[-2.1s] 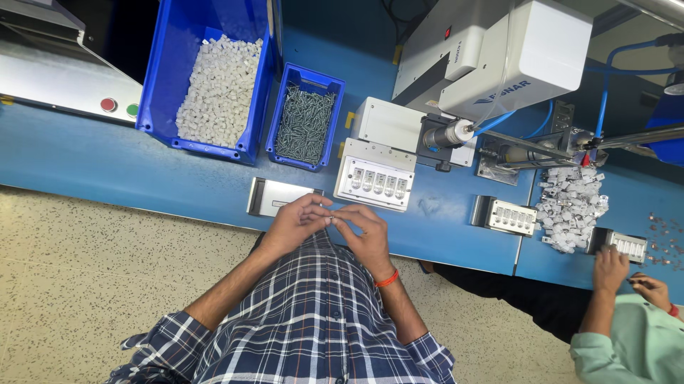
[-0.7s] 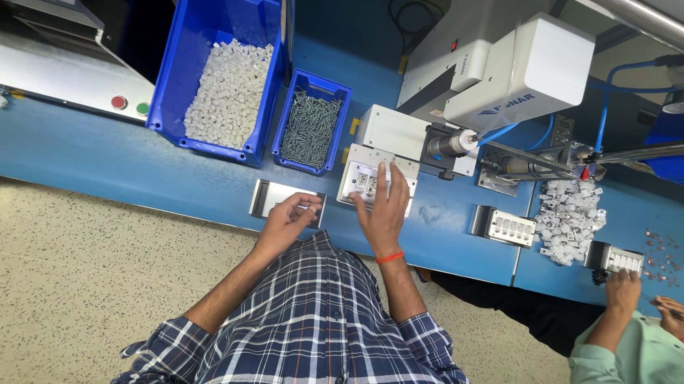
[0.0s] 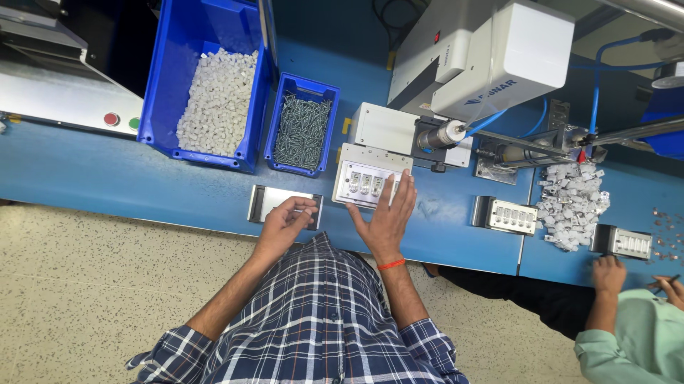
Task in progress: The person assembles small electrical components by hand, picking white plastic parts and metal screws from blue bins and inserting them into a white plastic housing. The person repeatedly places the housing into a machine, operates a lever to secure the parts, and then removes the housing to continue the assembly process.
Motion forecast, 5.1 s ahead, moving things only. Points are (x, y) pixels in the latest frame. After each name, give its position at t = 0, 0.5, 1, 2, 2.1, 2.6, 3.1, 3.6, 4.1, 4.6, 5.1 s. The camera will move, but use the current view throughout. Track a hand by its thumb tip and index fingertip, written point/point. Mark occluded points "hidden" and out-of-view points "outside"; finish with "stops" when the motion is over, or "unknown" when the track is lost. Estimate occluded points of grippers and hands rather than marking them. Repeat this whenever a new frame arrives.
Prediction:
white five-slot fixture plate: (371, 186) (371, 186) (371, 186) (371, 186) (371, 186) (371, 186) (371, 186) (371, 186) (371, 177) (360, 176) (275, 200)
left hand: (309, 212)/(314, 205) (311, 212)/(315, 205) (322, 215)/(325, 202) (358, 203)/(366, 172) (357, 203)/(369, 173) (355, 199)/(371, 171) (352, 193)/(378, 173) (357, 207)/(371, 174) (267, 219)/(260, 197) (213, 189)/(211, 174) (205, 175)/(203, 160)
right hand: (348, 204)/(386, 175) (358, 205)/(395, 177) (365, 205)/(408, 179) (376, 215)/(390, 178) (377, 214)/(395, 178) (382, 213)/(393, 179) (385, 215)/(402, 179) (381, 211)/(403, 172) (372, 200)/(374, 146) (354, 199)/(365, 144) (278, 218)/(273, 178)

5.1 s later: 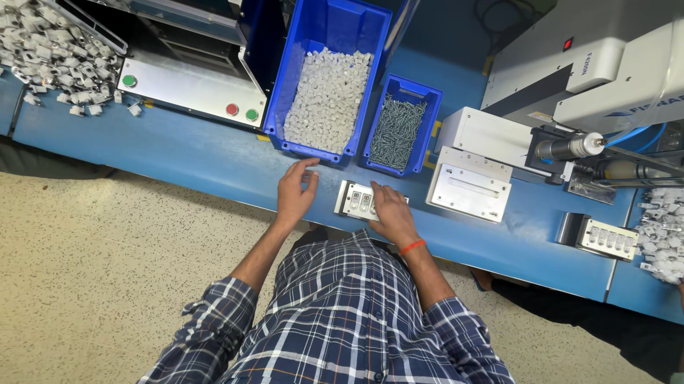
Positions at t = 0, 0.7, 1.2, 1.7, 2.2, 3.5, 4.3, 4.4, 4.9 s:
handful of small white plastic caps: hidden (331, 131) (316, 120) (315, 134) (364, 213) (347, 222) (347, 224) (348, 222) (357, 227)
left hand: (316, 173)/(316, 160) (346, 146)/(338, 129) (315, 106)/(325, 113) (313, 115)/(323, 126) (370, 198)/(369, 217) (351, 212)/(359, 209) (352, 213)/(360, 211) (353, 212)/(361, 210) (366, 215)/(375, 210)
right hand: (372, 221)/(373, 182) (383, 234)/(395, 207) (392, 235)/(398, 216) (387, 228)/(392, 212) (385, 213)/(380, 199) (398, 217)/(398, 212) stops

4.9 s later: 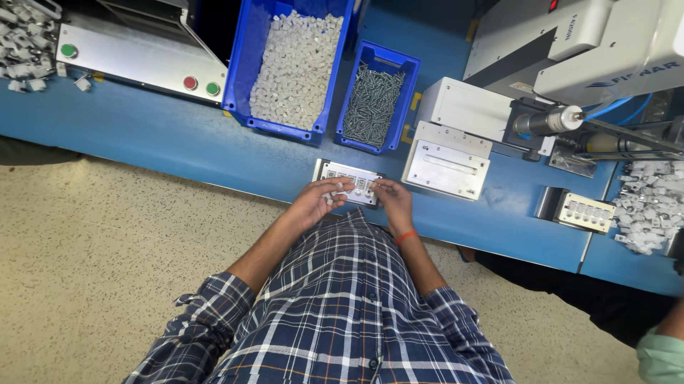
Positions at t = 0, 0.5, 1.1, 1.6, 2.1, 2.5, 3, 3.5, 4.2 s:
handful of small white plastic caps: (329, 198) (334, 203) (336, 199) (317, 198) (310, 196) (313, 190) (321, 193) (326, 192) (310, 193)
left hand: (339, 185)/(348, 180) (340, 192)/(350, 186) (346, 187)/(355, 181) (322, 179)/(333, 182) (316, 178)/(328, 178) (318, 173)/(330, 172) (334, 179)/(340, 178) (334, 182)/(343, 181) (316, 173)/(323, 182)
right hand: (374, 187)/(375, 183) (350, 196)/(350, 183) (361, 190)/(361, 181) (363, 182)/(364, 177) (361, 182)/(363, 175) (364, 182)/(365, 175) (359, 183)/(365, 174) (357, 180)/(356, 174) (353, 182)/(355, 176)

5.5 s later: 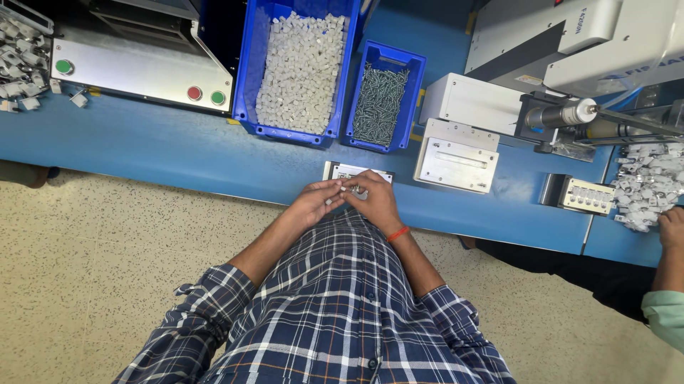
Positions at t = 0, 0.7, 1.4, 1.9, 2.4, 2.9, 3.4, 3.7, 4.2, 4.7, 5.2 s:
left hand: (339, 183)/(346, 183) (327, 192)/(335, 186) (327, 193)/(339, 187) (329, 191)/(342, 185) (328, 181)/(341, 181) (316, 115)/(294, 85) (294, 180)/(293, 172) (316, 183)/(319, 173) (337, 190)/(340, 176) (334, 183)/(329, 172) (331, 179)/(338, 180)
right hand: (344, 195)/(346, 184) (357, 183)/(357, 177) (355, 177)/(358, 172) (345, 191)/(343, 178) (348, 185)/(347, 176) (353, 182)/(352, 176) (343, 182)/(345, 177) (342, 179)/(345, 171) (347, 191)/(350, 179) (375, 195)/(374, 181) (366, 195)/(370, 182)

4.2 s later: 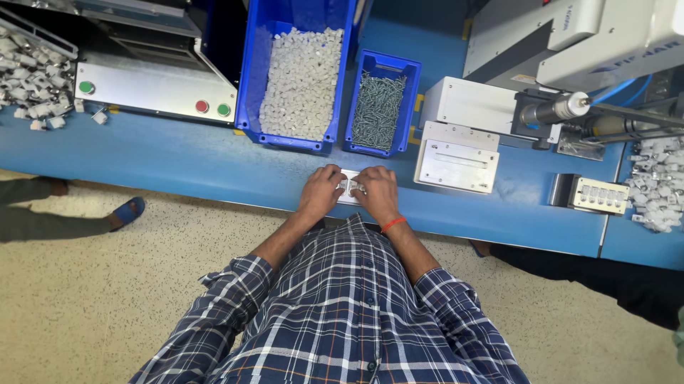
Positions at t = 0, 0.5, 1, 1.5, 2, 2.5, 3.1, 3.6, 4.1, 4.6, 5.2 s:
white five-slot fixture plate: (357, 189) (357, 189) (357, 189) (357, 189) (357, 189) (357, 189) (357, 189) (357, 189) (357, 189) (330, 191) (433, 226)
handful of white and metal assembled components: hidden hidden hidden hidden (372, 191) (361, 184) (321, 182) (101, 141) hidden hidden hidden
left hand: (342, 192)/(345, 178) (338, 186)/(333, 175) (336, 182)/(343, 183) (349, 180)/(352, 177) (362, 194)/(362, 181) (333, 169)/(355, 172) (307, 166)/(323, 164) (73, 132)/(77, 122) (124, 129)/(137, 136) (337, 226)/(339, 209) (510, 350)/(522, 343)
right hand: (352, 194)/(354, 181) (379, 197)/(379, 183) (371, 197)/(374, 184) (394, 201)/(393, 189) (380, 197)/(384, 184) (360, 187)/(362, 172) (330, 192)/(330, 165) (364, 187)/(368, 176) (356, 191)/(360, 178) (335, 217)/(331, 180) (428, 243)/(445, 208)

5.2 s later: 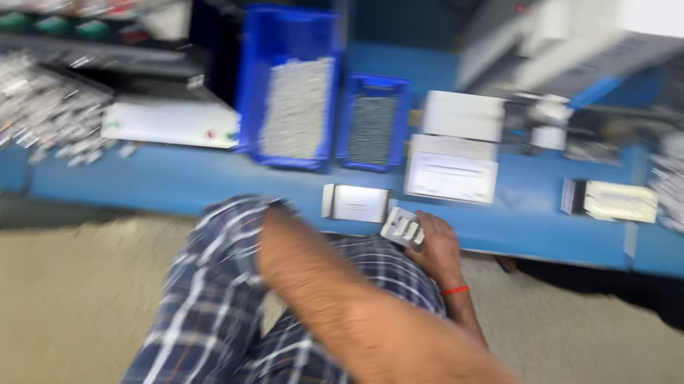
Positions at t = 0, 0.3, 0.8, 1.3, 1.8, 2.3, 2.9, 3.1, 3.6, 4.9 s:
white five-slot fixture plate: (411, 230) (476, 227) (577, 222) (573, 216) stops
white five-slot fixture plate: (620, 202) (620, 202) (620, 202) (622, 172) (592, 177) (436, 163) stops
left hand: (453, 350)/(463, 342) (551, 350)/(553, 345) (405, 215)/(400, 200) (386, 212)/(381, 199) (377, 202)/(369, 188) (385, 171)/(379, 168) (397, 174)/(389, 169) (397, 172)/(389, 167) (380, 189)/(374, 183) (268, 219)/(260, 227)
right hand: (407, 248)/(418, 212) (474, 243)/(487, 211) (584, 227)/(582, 208) (586, 196)/(596, 158) (564, 199)/(565, 161) (433, 185)/(427, 140) (427, 186)/(435, 139) (480, 142)/(492, 134) (503, 32)/(505, 19) (442, 233)/(457, 232)

